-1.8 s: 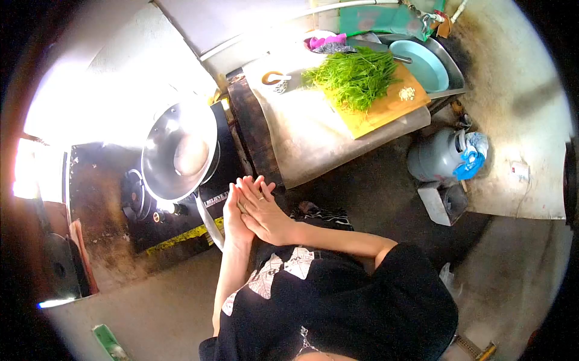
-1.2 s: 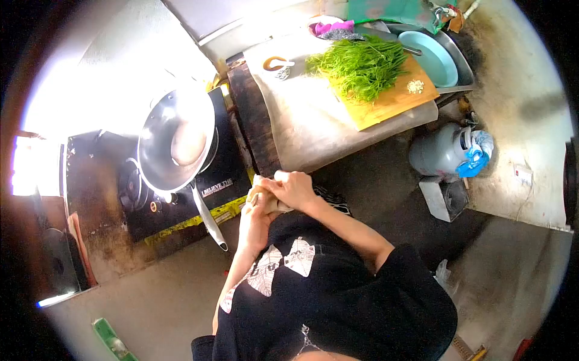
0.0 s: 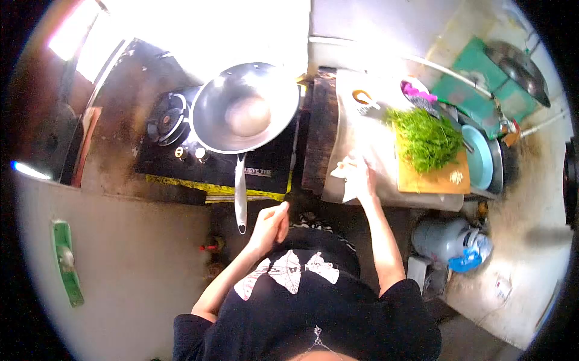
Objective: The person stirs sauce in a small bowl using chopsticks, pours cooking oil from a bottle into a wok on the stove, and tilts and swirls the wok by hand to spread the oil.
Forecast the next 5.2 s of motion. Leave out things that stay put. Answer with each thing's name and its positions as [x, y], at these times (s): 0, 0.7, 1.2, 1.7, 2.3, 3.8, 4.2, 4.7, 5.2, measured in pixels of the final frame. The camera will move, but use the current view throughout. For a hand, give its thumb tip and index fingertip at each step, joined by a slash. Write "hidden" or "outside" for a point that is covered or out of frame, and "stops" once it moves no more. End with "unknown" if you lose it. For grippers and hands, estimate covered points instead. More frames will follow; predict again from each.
steel wok with long handle: [244, 108] [241, 108] [228, 109] [226, 108] [248, 113] [268, 118] [293, 106] [315, 92] [327, 87]
left hand: [285, 205]/[283, 224] [247, 193]/[239, 204] [246, 214]/[238, 223] [235, 225]/[230, 231] [242, 226]/[232, 233] [246, 235]/[239, 240] [277, 225]/[271, 224] [301, 198]/[292, 201] [328, 185]/[319, 183]
right hand: [347, 164]/[348, 159] [230, 188]/[234, 188] [226, 208]/[227, 206] [218, 216]/[221, 212] [225, 211]/[225, 211] [232, 217]/[232, 218] [260, 191]/[255, 204] [279, 156]/[278, 175] [294, 144]/[294, 156]

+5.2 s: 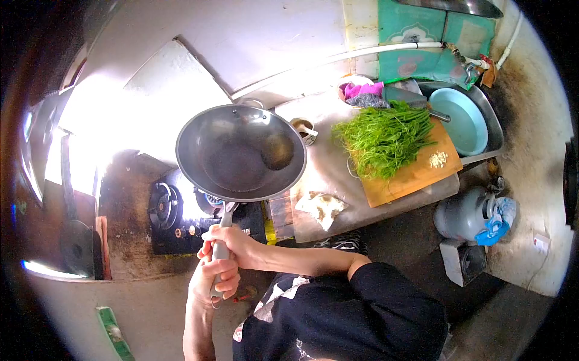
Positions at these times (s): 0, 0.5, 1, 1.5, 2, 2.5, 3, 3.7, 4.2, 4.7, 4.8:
steel wok with long handle: [241, 153] [247, 140] [253, 134] [258, 128] [264, 123] [267, 123] [269, 119] [272, 113] [276, 110] [281, 103] [283, 101]
left hand: [230, 262]/[224, 262] [235, 250]/[226, 253] [238, 245]/[233, 244] [239, 239]/[230, 232] [244, 233]/[239, 229] [248, 232]/[237, 230] [248, 230]/[236, 226] [246, 221]/[237, 222] [249, 212]/[241, 209] [257, 202]/[249, 203] [260, 195]/[251, 199]
right hand: [205, 235]/[208, 244] [205, 223]/[209, 232] [208, 216]/[211, 223] [209, 206]/[211, 215] [211, 201]/[212, 207] [211, 197]/[212, 208] [211, 191]/[213, 198] [211, 182]/[218, 189] [215, 173]/[215, 180] [218, 160]/[220, 171] [220, 156]/[221, 168]

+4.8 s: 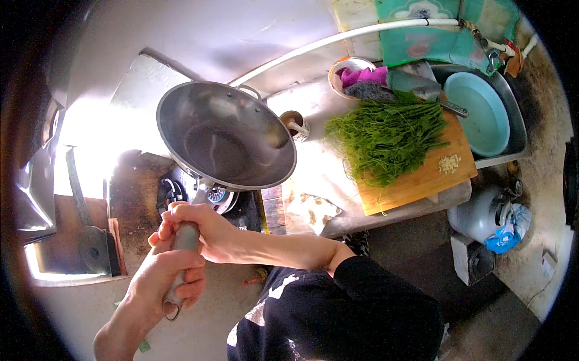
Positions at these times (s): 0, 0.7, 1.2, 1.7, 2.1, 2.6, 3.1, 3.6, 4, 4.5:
steel wok with long handle: [226, 135] [228, 135] [222, 146] [217, 159] [211, 158] [210, 171] [183, 206] [176, 207] [189, 194] [191, 191]
white soup spoon: [299, 129] [299, 129] [299, 129] [299, 129] [299, 129] [299, 129] [299, 129] [299, 129] [299, 129] [293, 117]
left hand: [200, 256]/[190, 262] [199, 258]/[186, 270] [196, 270]/[190, 270] [193, 272]/[188, 273] [192, 262]/[186, 264] [216, 267]/[212, 267] [217, 280]/[218, 279] [211, 273]/[210, 273] [216, 267]/[215, 267] [217, 266]/[218, 263]
right hand: [167, 212]/[170, 222] [165, 212]/[167, 222] [167, 230]/[171, 236] [168, 238]/[173, 245] [167, 227]/[170, 235] [191, 248]/[195, 254] [198, 260]/[208, 268] [296, 175]/[302, 165] [295, 140]/[285, 131] [293, 120]/[285, 118]

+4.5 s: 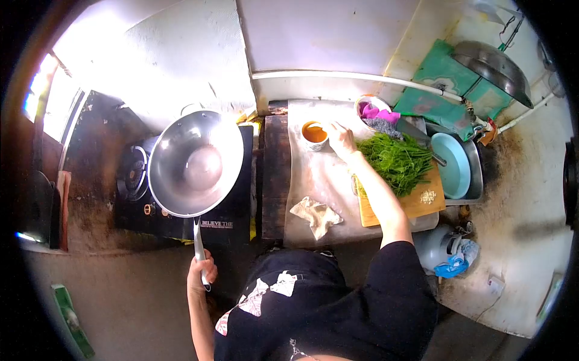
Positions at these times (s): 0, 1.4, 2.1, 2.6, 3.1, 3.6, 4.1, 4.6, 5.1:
right hand: [329, 129]/[322, 124] [329, 121]/[325, 122] [324, 129]/[323, 127] [328, 123]/[325, 120] [331, 129]/[328, 129] [339, 123]/[337, 127] [331, 124]/[327, 119] [332, 129]/[327, 123] [325, 132]/[323, 131]

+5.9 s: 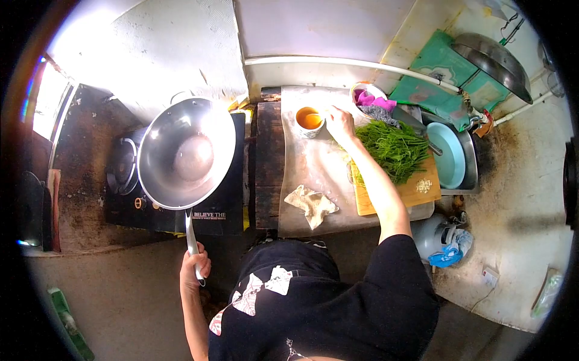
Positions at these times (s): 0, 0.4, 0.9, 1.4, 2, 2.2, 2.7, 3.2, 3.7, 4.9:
steel wok with long handle: [186, 153] [186, 154] [185, 155] [184, 156] [183, 165] [200, 158] [239, 154] [242, 152] [245, 149] [232, 155]
white soup spoon: [317, 118] [314, 121] [317, 113] [314, 108] [316, 111] [315, 113] [317, 117] [314, 116] [315, 115] [273, 142]
left hand: [202, 255]/[201, 250] [201, 255]/[200, 250] [191, 240]/[200, 243] [194, 240]/[195, 241] [201, 263]/[200, 260] [210, 267]/[207, 266] [234, 263]/[231, 261] [240, 261]/[236, 258] [247, 256]/[243, 253] [238, 255]/[237, 251]
right hand: [326, 112]/[325, 110] [328, 115]/[325, 116] [335, 107]/[333, 112] [327, 106]/[326, 102] [329, 110]/[325, 105] [329, 110]/[325, 105] [327, 111]/[325, 112] [332, 110]/[330, 113] [334, 109]/[332, 112] [291, 142]/[278, 134]

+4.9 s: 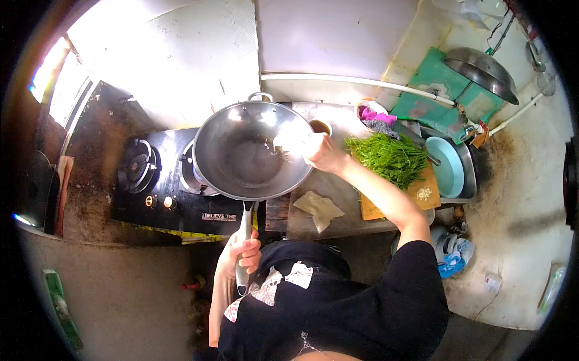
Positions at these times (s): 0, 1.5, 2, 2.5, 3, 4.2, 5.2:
steel wok with long handle: [254, 151] [256, 142] [258, 142] [259, 143] [241, 151] [219, 161] [261, 153]
white soup spoon: [289, 143] [322, 130] [323, 127] [319, 122] [287, 144] [323, 131] [325, 133]
left hand: [254, 241]/[252, 239] [253, 232]/[249, 233] [254, 233]/[251, 233] [259, 231]/[255, 232] [245, 244]/[244, 240] [223, 255]/[222, 252] [257, 246]/[255, 245]
right hand: [305, 144]/[294, 136] [337, 123]/[336, 122] [339, 121]/[338, 119] [339, 115]/[337, 116] [296, 134]/[294, 128] [320, 115]/[320, 118] [336, 124]/[337, 126]

